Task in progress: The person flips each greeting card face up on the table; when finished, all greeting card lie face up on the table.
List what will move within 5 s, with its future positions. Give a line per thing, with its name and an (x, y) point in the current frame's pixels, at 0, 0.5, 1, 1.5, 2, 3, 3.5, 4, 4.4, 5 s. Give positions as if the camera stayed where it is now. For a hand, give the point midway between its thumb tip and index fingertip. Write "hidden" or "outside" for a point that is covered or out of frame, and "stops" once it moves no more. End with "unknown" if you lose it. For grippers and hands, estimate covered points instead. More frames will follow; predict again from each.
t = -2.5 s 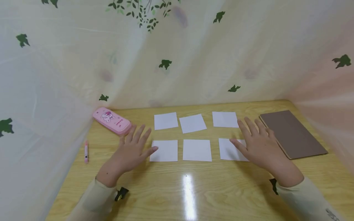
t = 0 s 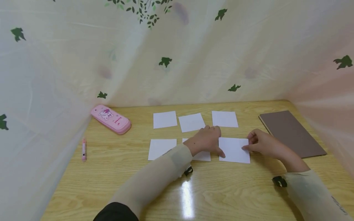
greeting card with red plum blossoms: (234, 150) (234, 150) (234, 147) (233, 141) (234, 134) (241, 129) (240, 133) (240, 135) (240, 134) (237, 137)
left hand: (221, 147) (223, 145) (223, 141) (222, 132) (224, 125) (227, 131) (226, 138) (227, 142) (223, 132) (220, 130)
right hand: (246, 144) (247, 145) (247, 141) (247, 135) (249, 129) (249, 129) (248, 129) (249, 130) (252, 129) (248, 132)

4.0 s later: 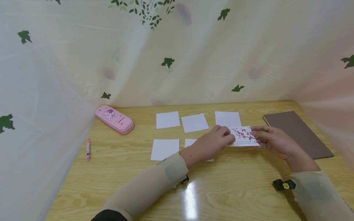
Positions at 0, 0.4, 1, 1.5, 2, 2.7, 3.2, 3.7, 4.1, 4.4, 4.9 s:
greeting card with red plum blossoms: (242, 136) (243, 135) (240, 138) (242, 143) (241, 145) (242, 147) (239, 149) (233, 148) stops
birthday card with colorful picture: (202, 155) (202, 155) (202, 155) (202, 155) (202, 155) (202, 155) (202, 155) (202, 155) (202, 155) (202, 155) (195, 154)
left hand: (230, 143) (226, 133) (223, 131) (225, 140) (223, 141) (225, 146) (224, 140) (209, 142) (202, 146) (198, 148) (194, 149)
right hand: (252, 131) (256, 131) (252, 133) (251, 140) (249, 140) (248, 138) (244, 137) (229, 136) (217, 139) (212, 145) (209, 148)

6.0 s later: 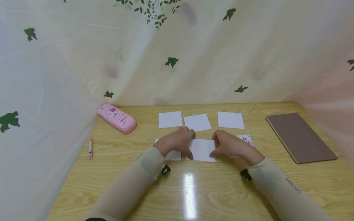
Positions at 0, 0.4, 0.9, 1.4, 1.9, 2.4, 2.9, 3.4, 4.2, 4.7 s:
birthday card with colorful picture: (201, 150) (200, 151) (200, 150) (201, 151) (201, 149) (201, 147) (202, 143) (203, 136) (206, 133) (208, 134)
left hand: (195, 148) (195, 148) (195, 146) (195, 140) (194, 137) (193, 136) (192, 134) (193, 130) (195, 134) (196, 139)
right hand: (211, 148) (212, 148) (212, 147) (214, 143) (214, 139) (215, 137) (219, 128) (219, 131) (216, 129) (217, 129)

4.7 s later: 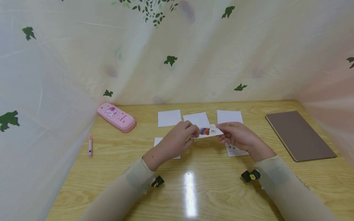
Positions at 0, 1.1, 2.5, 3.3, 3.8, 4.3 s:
birthday card with colorful picture: (206, 132) (204, 135) (201, 146) stops
left hand: (195, 138) (190, 126) (193, 136) (194, 137) (193, 137) (180, 137)
right hand: (216, 128) (217, 130) (214, 143) (214, 144) (211, 139) (203, 137)

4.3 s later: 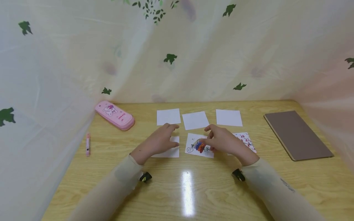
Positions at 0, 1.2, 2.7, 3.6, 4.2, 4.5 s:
left hand: (180, 136) (160, 146) stops
right hand: (202, 136) (178, 139) (174, 141) stops

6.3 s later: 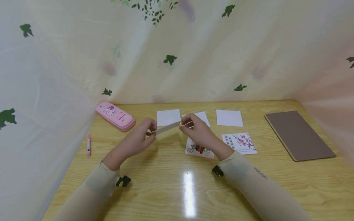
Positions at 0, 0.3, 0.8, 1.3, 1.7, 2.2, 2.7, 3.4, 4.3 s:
dark floral thank-you card: (166, 128) (168, 126) (169, 129) (169, 131) (169, 133) (168, 134) (168, 135) (167, 138) (165, 144)
left hand: (157, 132) (156, 132) (159, 136) (160, 141) (160, 143) (160, 144) (155, 124) (155, 133) (154, 137)
right hand: (181, 125) (182, 124) (180, 124) (180, 125) (180, 126) (181, 128) (181, 128) (179, 130) (176, 139)

